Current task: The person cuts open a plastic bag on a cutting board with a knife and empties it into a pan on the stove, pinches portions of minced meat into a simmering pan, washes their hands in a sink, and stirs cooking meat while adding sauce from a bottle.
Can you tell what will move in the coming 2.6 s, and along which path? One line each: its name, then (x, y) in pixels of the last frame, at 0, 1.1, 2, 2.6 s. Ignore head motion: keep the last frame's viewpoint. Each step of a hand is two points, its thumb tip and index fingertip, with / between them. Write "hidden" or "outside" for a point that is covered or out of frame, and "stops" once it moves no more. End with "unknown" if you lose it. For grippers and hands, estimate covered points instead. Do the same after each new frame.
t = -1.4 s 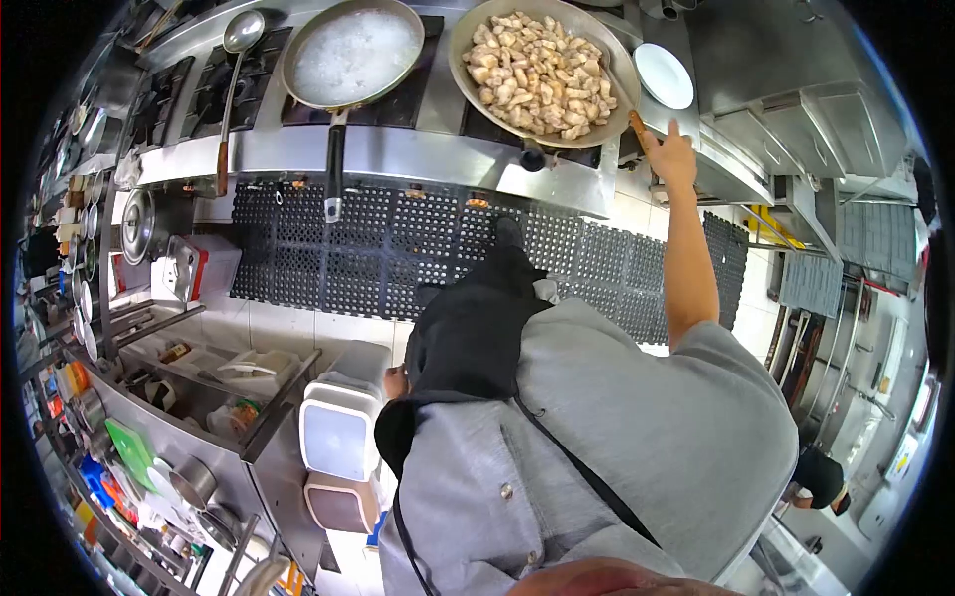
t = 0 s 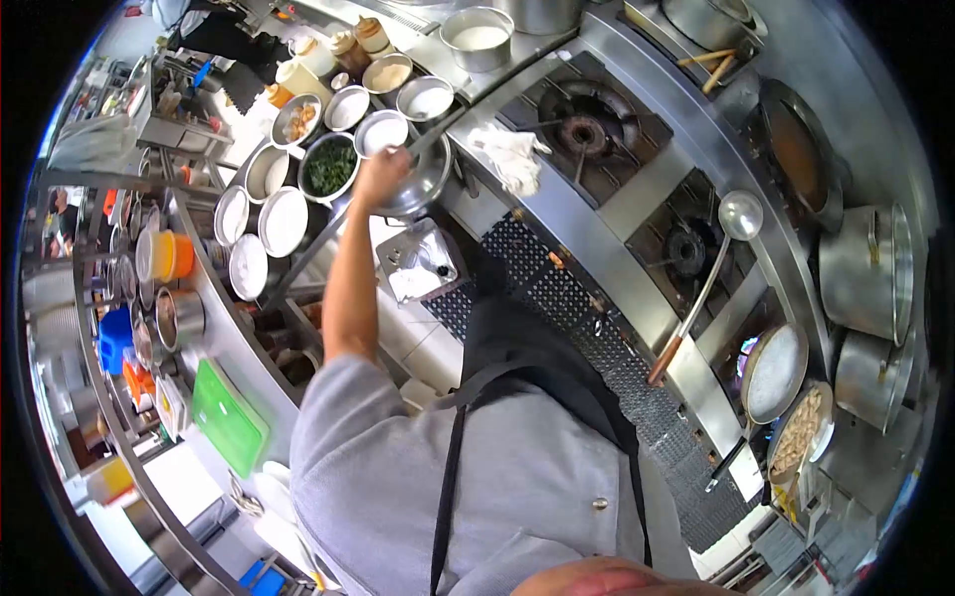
dark sauce squeeze bottle: (351, 55) (484, 99) (790, 527) (819, 464)
left hand: (403, 162)/(401, 161) (482, 85)/outside (760, 456)/(772, 431) (749, 468)/(749, 449)
right hand: (601, 383)/(602, 377) (624, 400)/(638, 386) (775, 535)/(797, 525) (821, 465)/(820, 464)

